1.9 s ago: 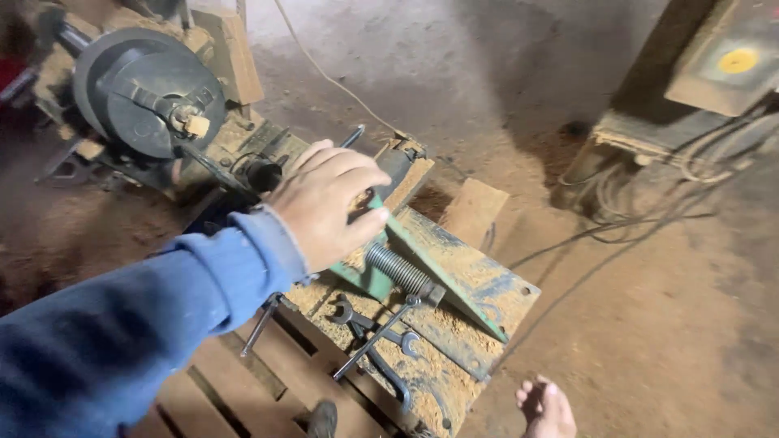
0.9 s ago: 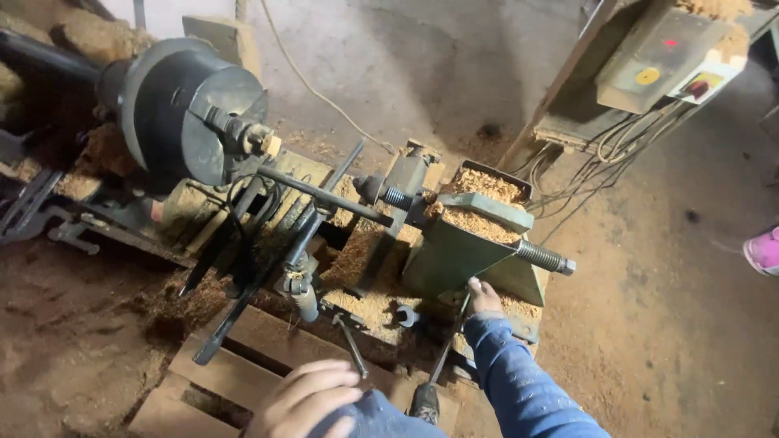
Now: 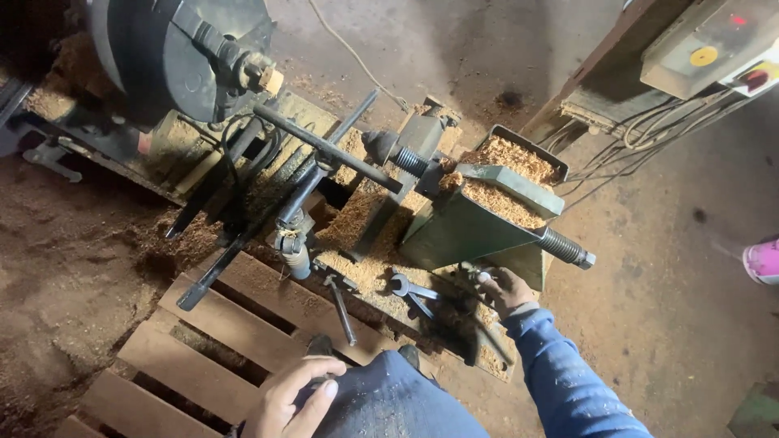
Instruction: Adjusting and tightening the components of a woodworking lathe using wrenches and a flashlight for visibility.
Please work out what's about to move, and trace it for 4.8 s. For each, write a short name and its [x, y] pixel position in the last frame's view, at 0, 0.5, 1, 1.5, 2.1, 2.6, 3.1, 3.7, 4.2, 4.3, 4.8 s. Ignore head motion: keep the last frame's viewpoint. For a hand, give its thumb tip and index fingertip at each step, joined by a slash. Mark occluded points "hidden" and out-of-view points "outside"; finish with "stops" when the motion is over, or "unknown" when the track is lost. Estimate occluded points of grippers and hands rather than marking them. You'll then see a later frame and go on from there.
chrome socket wrench with sliding bar handle: [480, 279] [479, 275] [479, 272] [499, 287] [496, 287] [491, 291] [475, 299] [473, 275] [471, 278] [479, 280] [525, 293]
left hand: [329, 381]/[344, 371] [325, 379]/[337, 372] [331, 384]/[345, 371] [257, 380]/[276, 373] [278, 375]/[298, 366] [239, 341]/[259, 339] [157, 300]/[184, 298] [299, 313]/[314, 306] [308, 328]/[318, 324] [306, 328]/[320, 322] [314, 317]/[327, 314]
right hand: [480, 275]/[481, 277] [478, 267]/[479, 258] [476, 272]/[481, 262] [518, 304]/[525, 321] [513, 303]/[519, 329] [500, 312]/[501, 331] [476, 316]/[471, 338] [470, 264]/[469, 265] [475, 271]/[479, 275] [484, 262]/[477, 277] [479, 258]/[479, 246]

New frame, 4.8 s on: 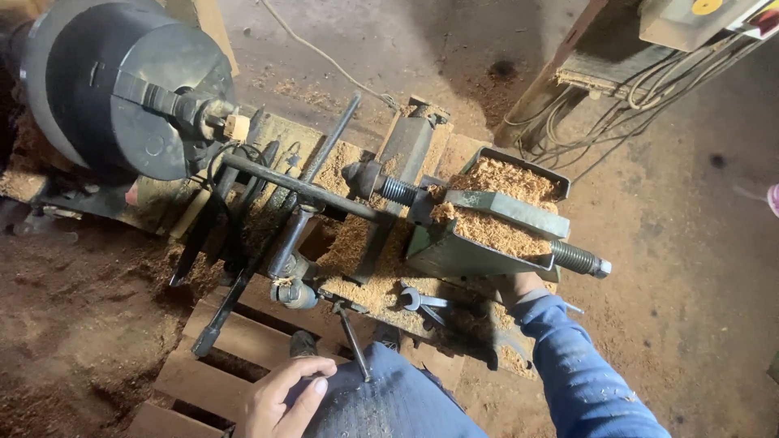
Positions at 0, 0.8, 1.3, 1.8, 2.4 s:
chrome socket wrench with sliding bar handle: [542, 296] [527, 285] [516, 278] [515, 283] [507, 292]
left hand: [321, 378]/[335, 368] [324, 383]/[337, 373] [344, 413]/[357, 398] outside outside
right hand: [489, 264]/[488, 249] [542, 291]/[558, 306] [535, 286]/[550, 297] [535, 292]/[551, 310] [521, 306]/[532, 326]

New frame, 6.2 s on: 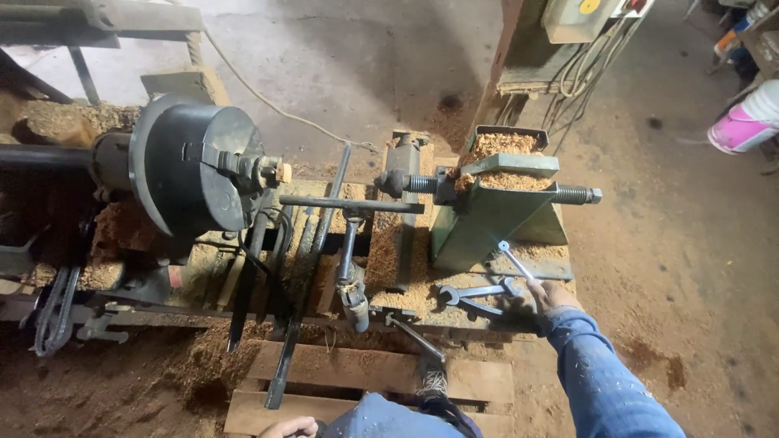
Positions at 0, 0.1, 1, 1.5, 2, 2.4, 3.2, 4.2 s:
chrome socket wrench with sliding bar handle: [520, 265] [516, 261] [557, 252] [560, 248] [556, 268] [532, 254] [529, 256] [531, 260]
right hand: [528, 277]/[533, 291] [515, 262]/[521, 263] [504, 249]/[507, 246] [504, 259]/[516, 262] [517, 260]/[519, 264] [541, 260]/[546, 268] [545, 261]/[566, 276] [542, 260]/[564, 274]

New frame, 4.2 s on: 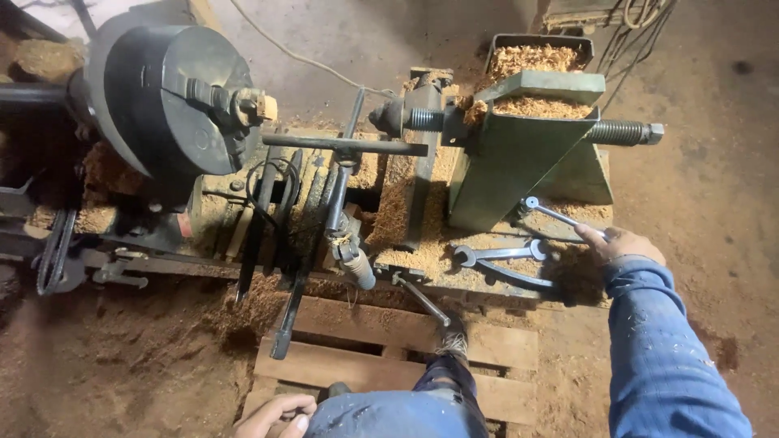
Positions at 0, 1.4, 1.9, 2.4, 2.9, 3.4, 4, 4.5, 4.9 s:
chrome socket wrench with sliding bar handle: [562, 219] [547, 237] [534, 223] [512, 231] [538, 230] [551, 243] stops
left hand: [304, 414]/[316, 398] [400, 309]/[413, 309] [410, 310]/[419, 305] [422, 316]/[427, 309] [446, 310]/[450, 305] [455, 301]/[459, 297] [396, 303]/[406, 295] [313, 287]/[324, 279] [260, 152]/[264, 149]
right hand: [576, 219]/[603, 237] [547, 226]/[551, 227] [520, 228]/[528, 225] [514, 228]/[514, 213] [552, 246]/[547, 238] [558, 258]/[560, 260] [499, 295]/[497, 294] [442, 304]/[444, 316] [444, 310]/[445, 312]

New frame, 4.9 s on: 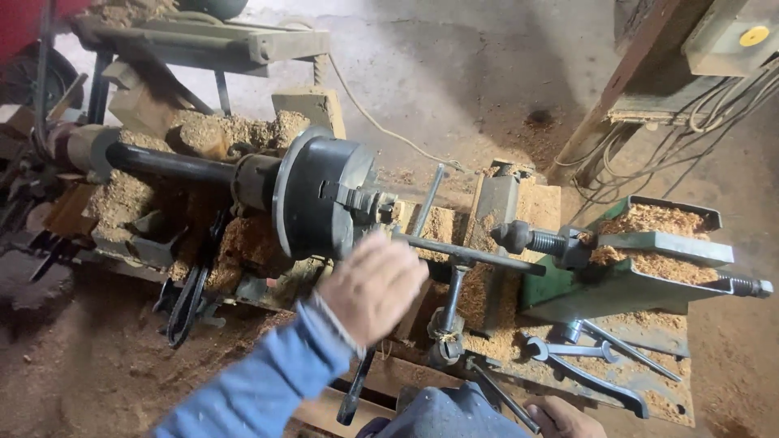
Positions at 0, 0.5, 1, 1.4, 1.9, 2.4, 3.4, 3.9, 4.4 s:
left hand: [422, 277]/[423, 273] [390, 213]/[412, 206] [390, 225]/[405, 207] [451, 252]/[450, 237] [391, 420]/[397, 434] outside/[366, 437] outside outside outside
right hand: [527, 411]/[525, 412] [534, 411]/[533, 416] [541, 419]/[535, 417] [544, 408]/[545, 415] [391, 239]/[405, 224] [371, 224]/[400, 225] [390, 217]/[391, 216] [401, 196]/[405, 195] [397, 199]/[410, 200]

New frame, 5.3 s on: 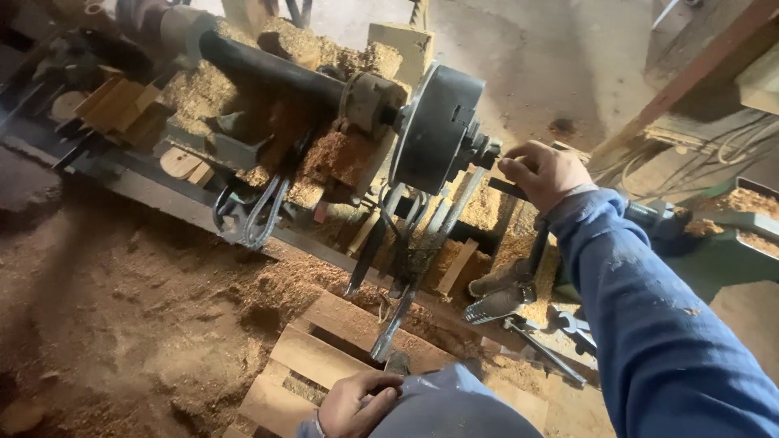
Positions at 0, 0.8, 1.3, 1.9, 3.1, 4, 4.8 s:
chrome socket wrench with sliding bar handle: [641, 334] [641, 334] [641, 334] [641, 334] [641, 334] [617, 312] outside
left hand: [395, 388]/[401, 378] [430, 377]/[436, 371] [583, 333]/[583, 316] [660, 237]/[704, 201] [642, 218]/[679, 203] [653, 215]/[668, 209] [695, 202]/[647, 209]
right hand: [502, 161]/[508, 160] [552, 237]/[546, 240] [716, 355]/[698, 348] outside outside/[768, 310] [627, 324]/[622, 307] outside

